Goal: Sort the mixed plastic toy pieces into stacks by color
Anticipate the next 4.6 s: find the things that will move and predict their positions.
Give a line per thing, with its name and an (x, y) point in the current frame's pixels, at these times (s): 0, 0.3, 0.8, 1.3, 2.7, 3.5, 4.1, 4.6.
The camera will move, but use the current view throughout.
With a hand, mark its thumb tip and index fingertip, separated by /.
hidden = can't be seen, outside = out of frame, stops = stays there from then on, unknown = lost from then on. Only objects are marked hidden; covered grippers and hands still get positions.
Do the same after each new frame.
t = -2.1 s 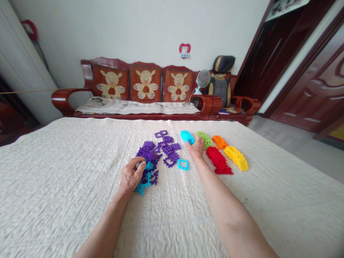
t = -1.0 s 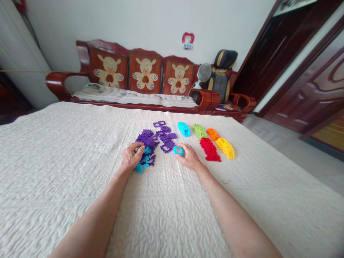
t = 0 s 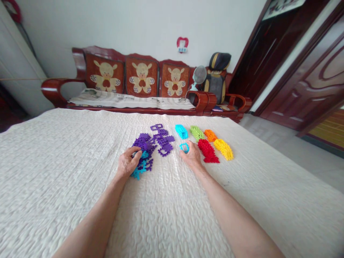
cyan square frame piece: (184, 148) (186, 135) (185, 134) (183, 133) (184, 135) (184, 135) (184, 135) hidden
cyan square frame piece: hidden hidden hidden (141, 155) (150, 145) (180, 149) (180, 145) (186, 134)
left hand: (141, 151)/(142, 150) (141, 151)/(141, 150) (141, 151)/(141, 150) (131, 146)/(134, 147) (137, 149)/(139, 148) stops
right hand: (182, 149)/(185, 140) (183, 138)/(187, 130) (181, 135)/(187, 129) (179, 134)/(180, 128) (152, 151)/(147, 139) (181, 153)/(181, 146) (178, 147)/(181, 140) (182, 136)/(187, 129)

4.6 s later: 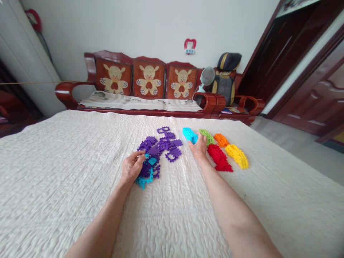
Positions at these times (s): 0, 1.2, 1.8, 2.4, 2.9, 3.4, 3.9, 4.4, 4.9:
cyan square piece with round hole: hidden hidden (148, 169) (151, 159) (163, 153) hidden hidden hidden (162, 154)
cyan triangle piece: hidden hidden hidden hidden (149, 157) (149, 157) (150, 157) (150, 155) (184, 146)
bunch of purple toy pieces: hidden (143, 169) (153, 166) (155, 161) (168, 151) hidden hidden hidden (171, 155)
left hand: (145, 155)/(145, 153) (131, 150)/(133, 147) (137, 153)/(140, 150) (152, 162)/(150, 153) (137, 156)/(141, 152) (142, 159)/(147, 153) (143, 160)/(146, 152) (146, 156)/(145, 149) (141, 155)/(139, 149)
right hand: (190, 141)/(196, 133) (145, 184)/(138, 165) (155, 172)/(142, 161) (158, 156)/(151, 153) (172, 151)/(164, 144) (156, 161)/(154, 160) (155, 160)/(152, 152) (153, 154)/(152, 153) (187, 143)/(184, 140)

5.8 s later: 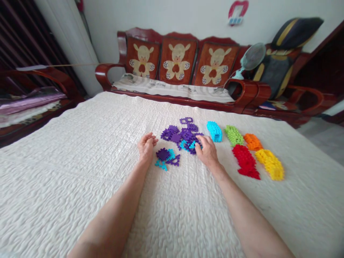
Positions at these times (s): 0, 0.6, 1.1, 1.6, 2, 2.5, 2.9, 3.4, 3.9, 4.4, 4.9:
cyan triangle piece: (192, 145) (196, 146) (196, 146) (196, 146) (196, 146) (196, 146) (196, 146) (196, 146) (198, 145) (198, 143) (187, 153)
solid cyan square piece: (171, 154) (171, 154) (206, 150) (215, 155) (219, 143) (219, 137) stops
bunch of purple toy pieces: (191, 148) (191, 148) (191, 148) (191, 148) (191, 148) (191, 148) (191, 148) (191, 148) (194, 144) (193, 149) (186, 163)
right hand: (197, 143)/(194, 138) (173, 157)/(169, 150) (211, 148)/(207, 150) (210, 151)/(216, 149) (214, 145)/(222, 137) (214, 139)/(222, 131) (214, 138)/(221, 132) (188, 150)/(187, 139) (193, 146)/(190, 137) (197, 145)/(187, 137) (188, 146)/(185, 141)

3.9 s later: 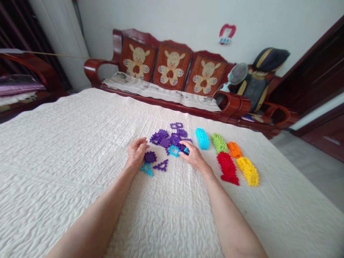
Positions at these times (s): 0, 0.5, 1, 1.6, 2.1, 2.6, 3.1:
cyan square piece with round hole: (174, 151) (174, 151) (174, 150) (178, 146) (185, 149) (184, 148) (199, 143)
cyan triangle piece: (186, 150) (186, 149) (175, 158) (179, 165) stops
bunch of purple toy pieces: (182, 149) (181, 154) (173, 169) stops
right hand: (182, 152)/(179, 142) (185, 150)/(176, 143) (176, 151)/(174, 146) (181, 147)/(179, 145) (191, 155)/(183, 143) (183, 152)/(183, 142) (195, 144)/(202, 137)

